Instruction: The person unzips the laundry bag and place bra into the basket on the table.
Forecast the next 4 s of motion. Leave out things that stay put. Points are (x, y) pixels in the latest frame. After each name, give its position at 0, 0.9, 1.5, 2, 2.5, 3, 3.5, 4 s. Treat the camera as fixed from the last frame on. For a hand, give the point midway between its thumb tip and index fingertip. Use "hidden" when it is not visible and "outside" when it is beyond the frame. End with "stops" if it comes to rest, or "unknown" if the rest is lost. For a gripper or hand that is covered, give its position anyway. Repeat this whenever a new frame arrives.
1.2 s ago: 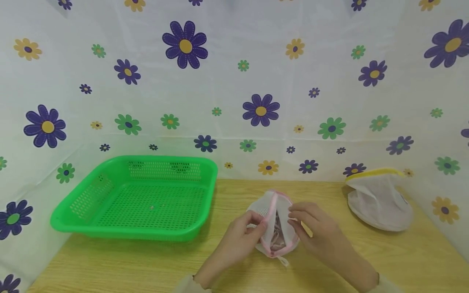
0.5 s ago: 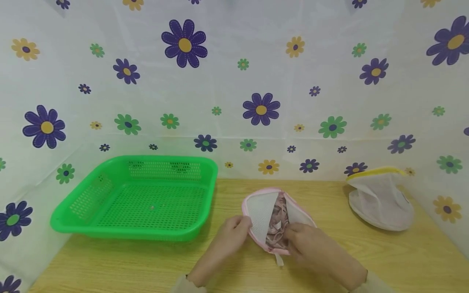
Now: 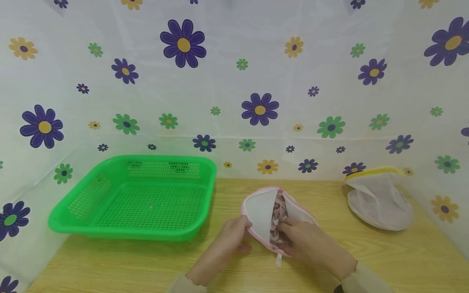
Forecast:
pink-trimmed white mesh laundry bag: (277, 220) (274, 219) (277, 221) (276, 219) (276, 220) (276, 220) (279, 221) (293, 214)
beige-pink bra: (279, 221) (291, 216) (294, 207) (293, 207) (290, 207) (294, 203) (298, 202) (302, 200)
left hand: (245, 218) (245, 226) (245, 227) (258, 227) (261, 244) (262, 242) (263, 240) (220, 227)
right hand: (269, 233) (285, 223) (289, 214) (291, 221) (289, 221) (290, 216) (294, 210) (297, 208)

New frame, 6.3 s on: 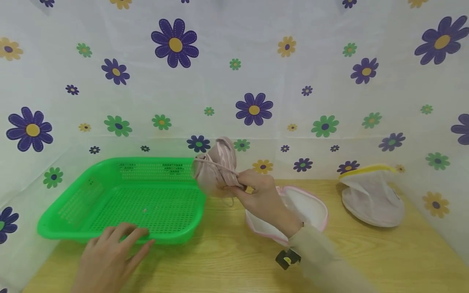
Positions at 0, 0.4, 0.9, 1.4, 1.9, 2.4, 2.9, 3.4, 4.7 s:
pink-trimmed white mesh laundry bag: (289, 213) (289, 213) (289, 213) (289, 213) (289, 213) (289, 213) (289, 213) (289, 213) (270, 207)
beige-pink bra: (216, 169) (198, 171) (185, 179) (182, 185) (181, 188) (176, 205) (175, 214) stops
right hand: (226, 187) (209, 189) (197, 194) (193, 195) (192, 194) (190, 199) (189, 206) (199, 208) (257, 221)

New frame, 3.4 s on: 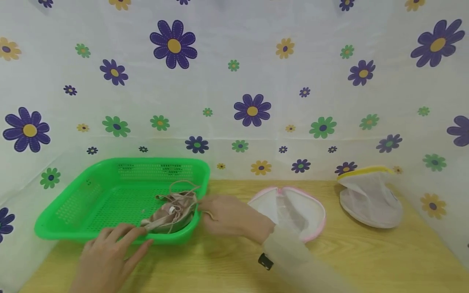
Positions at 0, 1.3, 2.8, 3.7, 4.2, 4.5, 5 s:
pink-trimmed white mesh laundry bag: (287, 213) (268, 207) (239, 197) stops
yellow-trimmed white mesh laundry bag: (370, 197) (370, 197) (370, 197) (360, 209) (335, 226) (313, 239) (276, 245)
right hand: (197, 209) (256, 222) (339, 167) (346, 206) (326, 227) (307, 238) (271, 242)

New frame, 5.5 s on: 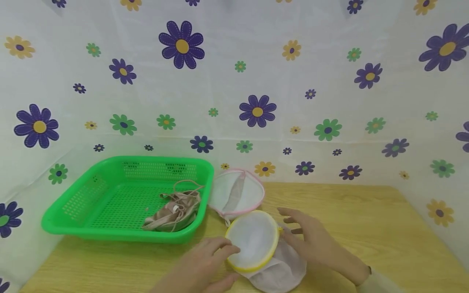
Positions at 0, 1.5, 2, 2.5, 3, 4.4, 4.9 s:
yellow-trimmed white mesh laundry bag: (264, 251) (268, 251) (268, 252) (269, 251) (275, 253) (279, 252) (279, 253)
left hand: (232, 256) (247, 248) (247, 248) (254, 249) (262, 242) (266, 242) (266, 242)
right hand: (269, 217) (270, 227) (269, 227) (274, 227) (276, 232) (282, 233) (280, 234)

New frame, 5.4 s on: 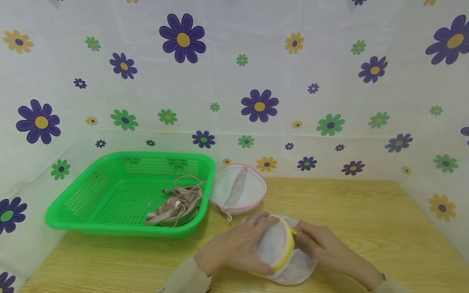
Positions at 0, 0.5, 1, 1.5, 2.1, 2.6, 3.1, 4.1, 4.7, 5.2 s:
yellow-trimmed white mesh laundry bag: (281, 248) (282, 249) (282, 250) (282, 250) (283, 250) (283, 249) (287, 243) stops
right hand: (284, 231) (286, 233) (288, 236) (287, 238) (289, 242) (289, 245) (295, 233) (298, 231) (300, 235) (302, 239)

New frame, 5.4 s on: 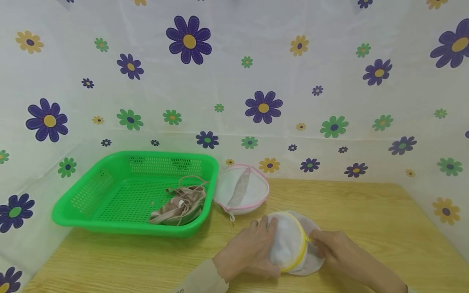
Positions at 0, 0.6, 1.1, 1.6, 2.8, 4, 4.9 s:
right hand: (306, 241) (305, 247) (308, 246) (308, 244) (308, 250) (309, 244) (310, 246)

